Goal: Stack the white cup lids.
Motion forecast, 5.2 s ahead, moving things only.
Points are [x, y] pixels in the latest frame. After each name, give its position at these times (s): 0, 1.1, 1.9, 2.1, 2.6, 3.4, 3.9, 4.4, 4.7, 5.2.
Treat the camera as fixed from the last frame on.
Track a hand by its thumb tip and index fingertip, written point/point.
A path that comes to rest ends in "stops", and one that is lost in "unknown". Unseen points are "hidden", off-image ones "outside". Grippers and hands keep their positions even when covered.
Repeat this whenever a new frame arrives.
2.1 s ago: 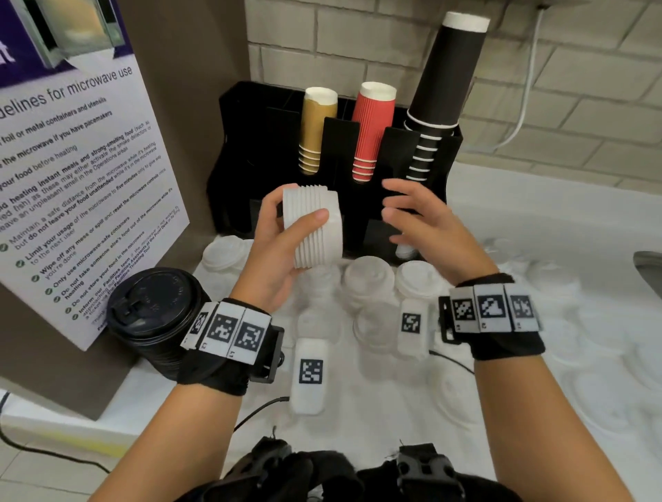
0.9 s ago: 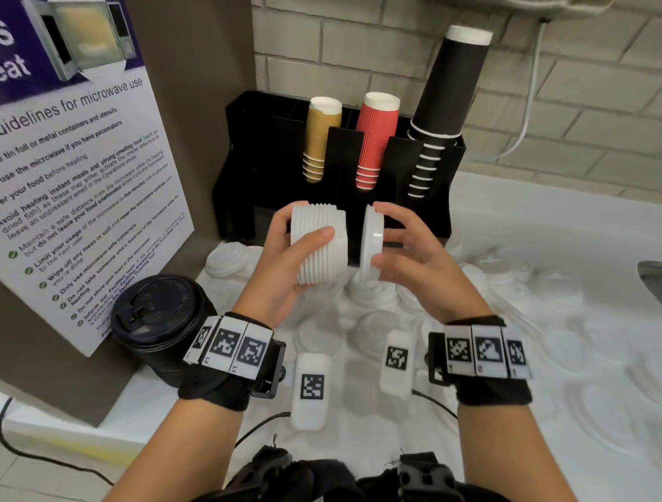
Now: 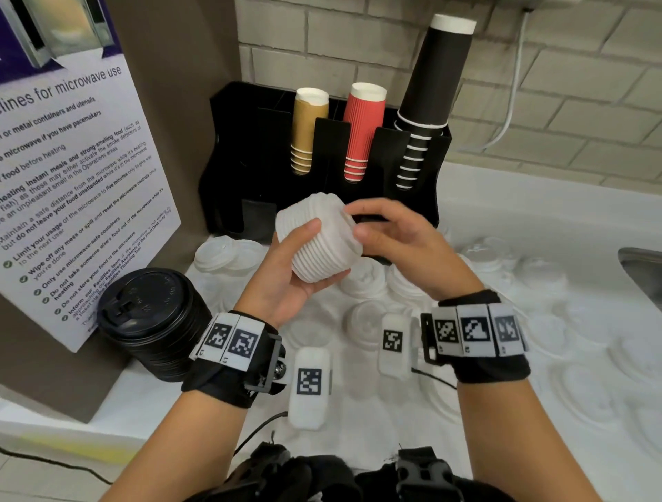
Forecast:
stack of white cup lids: [317, 238] [273, 220] [281, 226] [293, 236] [301, 242] [328, 274] [322, 249] [322, 253] [322, 253] [323, 246]
white cup lid: hidden hidden [360, 232] [341, 221] [323, 234] [333, 251] hidden hidden hidden hidden
white cup lid: [369, 323] [369, 323] [369, 323] [369, 323] [369, 323] [369, 323] [369, 323] [369, 323] [397, 327] [380, 266]
left hand: [317, 224]/[320, 213] [269, 206]/[273, 193] [279, 217]/[277, 201] [296, 227]/[288, 208] [300, 236]/[299, 213] [308, 242]/[341, 247] [291, 229]/[318, 229] [299, 235]/[314, 228] [300, 234]/[313, 228] [307, 233]/[318, 217]
right hand: [354, 228]/[347, 208] [342, 260]/[345, 233] [358, 252]/[356, 207] [337, 249]/[343, 193] [325, 250]/[325, 199] [344, 244]/[332, 236] [376, 314]/[377, 277] [373, 306]/[382, 260] [403, 354]/[383, 305] [380, 286]/[381, 240]

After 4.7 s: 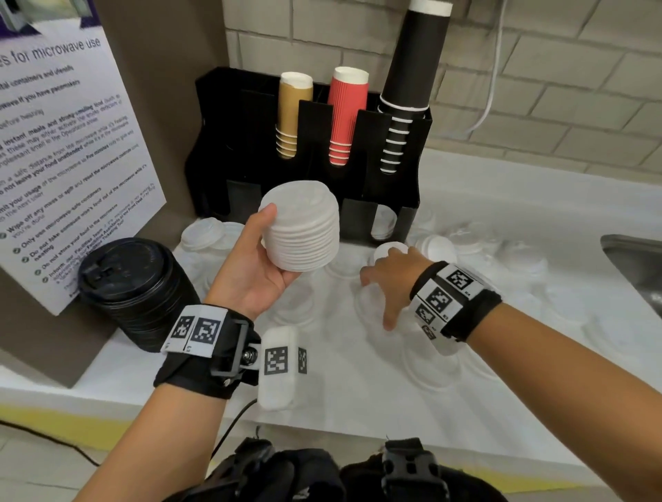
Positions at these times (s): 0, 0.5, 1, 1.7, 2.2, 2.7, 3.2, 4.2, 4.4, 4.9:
stack of white cup lids: [300, 227] [299, 217] [317, 234] [329, 244] [358, 287] [351, 307] stops
white cup lid: [376, 302] [358, 241] [360, 202] [344, 219] hidden hidden hidden hidden hidden hidden
white cup lid: [432, 363] [432, 363] [432, 363] [432, 363] [432, 363] [432, 363] [432, 363] [356, 281] [354, 283] [351, 289]
left hand: [274, 203]/[292, 203] [275, 194]/[296, 192] [309, 237]/[313, 200] [328, 251]/[325, 203] [347, 253]/[357, 272] [352, 271]/[371, 294] [303, 223]/[315, 236] [342, 324]/[329, 258] [344, 325]/[329, 258] [342, 329]/[338, 264]
right hand: [382, 328]/[365, 283] [358, 260]/[360, 216] [371, 206]/[361, 176] [334, 232]/[336, 208] [355, 304]/[367, 259] [346, 328]/[359, 283] [416, 293]/[427, 279] [348, 285]/[353, 264] [336, 294]/[339, 270] [331, 311]/[339, 278]

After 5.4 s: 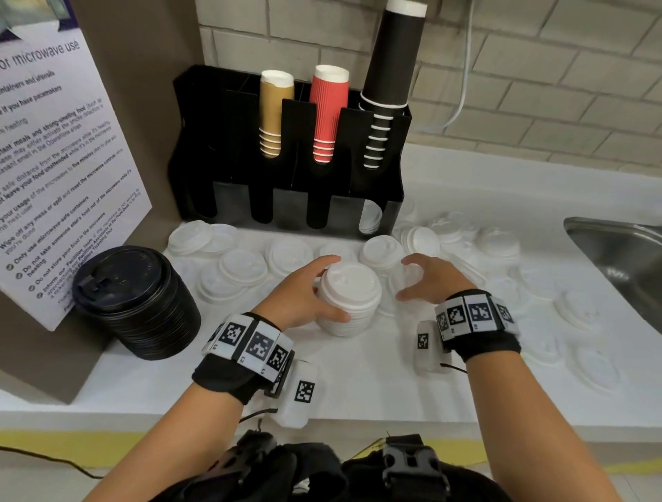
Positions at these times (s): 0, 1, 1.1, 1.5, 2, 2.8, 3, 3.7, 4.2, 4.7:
white cup lid: [405, 279] [353, 280] [353, 280] [352, 282] hidden hidden hidden hidden hidden hidden
white cup lid: [382, 253] [382, 253] [382, 253] [382, 253] [376, 252] [382, 255] [390, 238] [359, 277] stops
left hand: [349, 319]/[340, 258] [349, 322]/[327, 245] [350, 320]/[327, 245] [353, 318]/[341, 260] [351, 313]/[345, 263] stops
right hand: [397, 297]/[403, 261] [343, 293]/[339, 272] [343, 296]/[339, 274] [354, 271]/[349, 260] [372, 273]/[380, 244] [381, 277]/[378, 241] [385, 254]/[389, 222] [353, 297]/[351, 269] [347, 301]/[338, 271] [369, 276]/[375, 254]

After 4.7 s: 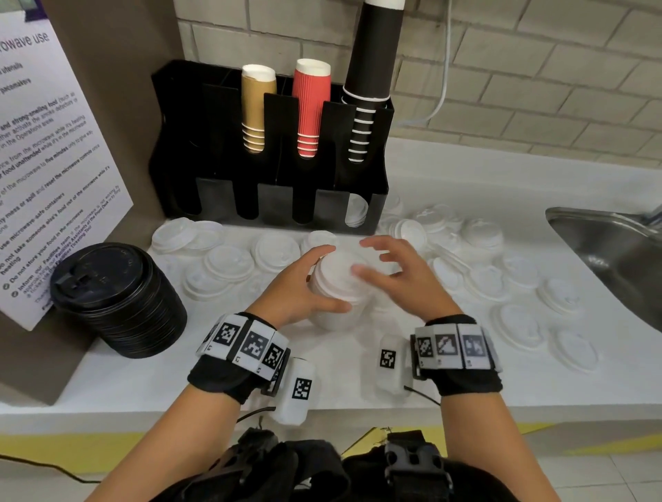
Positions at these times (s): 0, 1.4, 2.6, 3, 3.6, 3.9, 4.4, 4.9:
white cup lid: hidden hidden hidden [443, 311] [340, 266] [339, 268] hidden hidden
left hand: [349, 306]/[334, 246] [345, 305]/[328, 255] [349, 309]/[331, 242] [348, 296]/[330, 249] [346, 304]/[320, 241] [344, 303]/[325, 243] [347, 302]/[334, 251] [345, 301]/[333, 251]
right hand: [354, 267]/[360, 245] [357, 260]/[357, 235] [434, 321]/[456, 284] [436, 325]/[446, 290] [336, 284]/[340, 242] [332, 289]/[341, 239] [444, 287]/[488, 277] [459, 318]/[487, 295]

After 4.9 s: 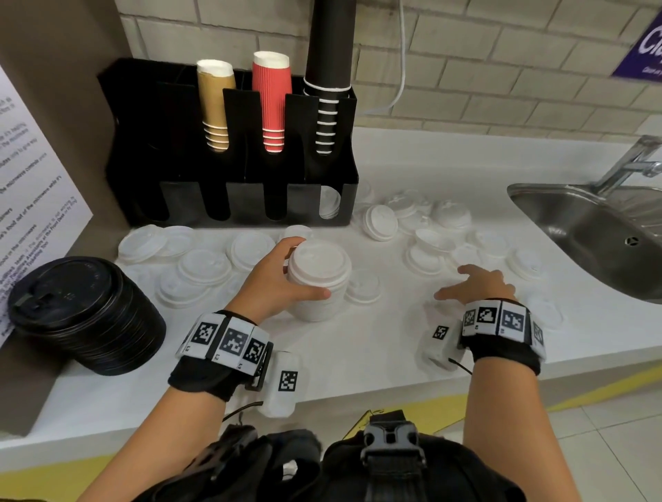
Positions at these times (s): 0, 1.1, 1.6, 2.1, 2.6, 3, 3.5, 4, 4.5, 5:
white cup lid: [545, 313] [545, 313] [545, 313] [545, 313] [545, 313] [434, 294] [415, 294] stops
white cup lid: [467, 258] [467, 258] [467, 258] [467, 258] [467, 258] [467, 258] [466, 261] [465, 263] [398, 231] [330, 245]
left hand: [326, 291]/[309, 243] [327, 292]/[271, 215] [330, 294]/[306, 228] [330, 291]/[315, 241] [331, 290]/[314, 239] [332, 287]/[312, 239] [331, 289]/[314, 241] [333, 289]/[316, 238] [338, 285]/[312, 239] [340, 285]/[317, 239]
right hand: [437, 297]/[461, 272] [309, 270]/[308, 238] [309, 280]/[307, 240] [499, 281]/[542, 278] [468, 271]/[472, 265] [425, 316]/[427, 278] [461, 270]/[470, 258] [446, 285]/[464, 261] [388, 234]/[393, 211] [324, 258]/[316, 222]

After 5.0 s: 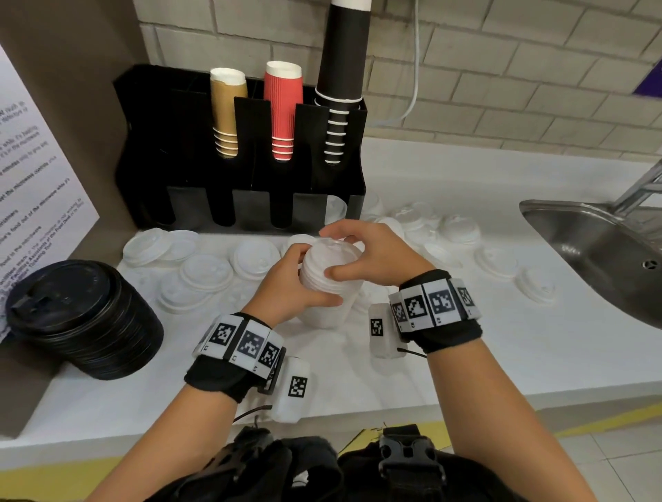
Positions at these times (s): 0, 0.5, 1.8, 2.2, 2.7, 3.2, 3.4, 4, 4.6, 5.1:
white cup lid: [495, 261] [495, 261] [467, 290] [399, 240] [335, 254] [328, 259] hidden hidden hidden hidden
left hand: [341, 299]/[320, 251] [344, 294]/[321, 233] [345, 289]/[323, 242] [342, 293]/[322, 244] [343, 297]/[302, 227] [342, 298]/[322, 240] stops
right hand: [325, 272]/[320, 234] [374, 229]/[387, 202] [456, 301]/[464, 272] [388, 246]/[392, 220] [323, 259]/[318, 227] [317, 274]/[313, 231] [336, 232]/[343, 210] [376, 246]/[377, 225] [367, 232]/[371, 216] [367, 236]/[374, 215]

